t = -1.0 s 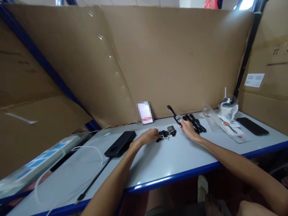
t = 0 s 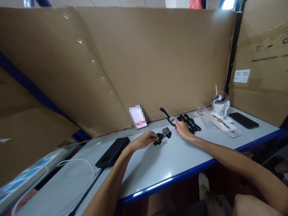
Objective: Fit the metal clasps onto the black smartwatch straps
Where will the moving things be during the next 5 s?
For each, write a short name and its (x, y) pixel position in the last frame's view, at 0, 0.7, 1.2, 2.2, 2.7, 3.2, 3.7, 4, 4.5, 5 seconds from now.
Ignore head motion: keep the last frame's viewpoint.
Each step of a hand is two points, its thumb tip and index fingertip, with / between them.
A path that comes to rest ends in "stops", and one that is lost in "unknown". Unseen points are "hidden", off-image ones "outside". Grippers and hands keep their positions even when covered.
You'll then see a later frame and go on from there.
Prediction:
black smartwatch with strap: (171, 120) (164, 127) (163, 129) (162, 129) (163, 130) (163, 130) (163, 130) (165, 125) stops
small black watch back cover: (157, 142) (164, 129) (163, 129) (163, 129) (164, 130) (164, 130) (164, 130) hidden hidden hidden
left hand: (160, 139)/(154, 143) (164, 125)/(159, 131) unknown
right hand: (175, 121)/(175, 129) (168, 127)/(169, 136) (167, 129)/(169, 136) (164, 128)/(166, 139) (165, 128)/(167, 139) (165, 127)/(168, 139) (165, 127)/(168, 138) (168, 124)/(170, 135) stops

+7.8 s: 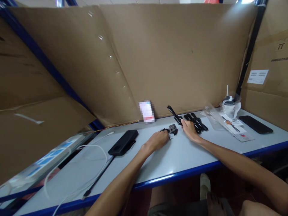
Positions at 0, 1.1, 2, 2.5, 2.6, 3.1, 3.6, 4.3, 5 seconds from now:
black smartwatch with strap: (179, 119) (173, 126) stops
left hand: (167, 137)/(166, 137) (171, 128)/(171, 129) (172, 127)/(172, 128) (172, 128)/(172, 128) (172, 127)/(172, 128) (172, 128)/(175, 126) (173, 127)/(175, 125) (168, 127)/(174, 125) (172, 128)/(175, 126)
right hand: (182, 119)/(181, 129) (176, 126)/(175, 131) (175, 127)/(175, 132) stops

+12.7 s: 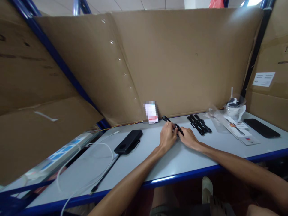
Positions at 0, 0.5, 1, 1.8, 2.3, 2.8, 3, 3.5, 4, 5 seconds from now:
black smartwatch with strap: (176, 127) (178, 124) (177, 124) (189, 122) stops
left hand: (176, 128)/(175, 128) (169, 122)/(169, 122) (177, 124)/(176, 126) (163, 124)/(166, 124) (167, 127)/(169, 126) (164, 128)/(169, 126) (165, 127)/(169, 126) (164, 127)/(168, 126) (164, 126)/(168, 126) (166, 128)/(169, 128)
right hand: (178, 131)/(178, 132) (177, 130)/(180, 133) (178, 131)/(180, 133) (191, 124)/(192, 127) (191, 126)/(193, 125) (200, 126)/(201, 126) (199, 125)/(201, 124) (207, 126)/(208, 124) (206, 125)/(209, 124) (161, 111)/(154, 101)

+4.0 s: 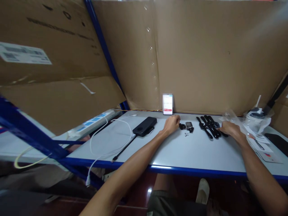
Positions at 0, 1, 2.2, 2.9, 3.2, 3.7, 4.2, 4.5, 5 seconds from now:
right hand: (219, 129)/(222, 129) (177, 105)/(173, 94) (179, 109)/(172, 99) stops

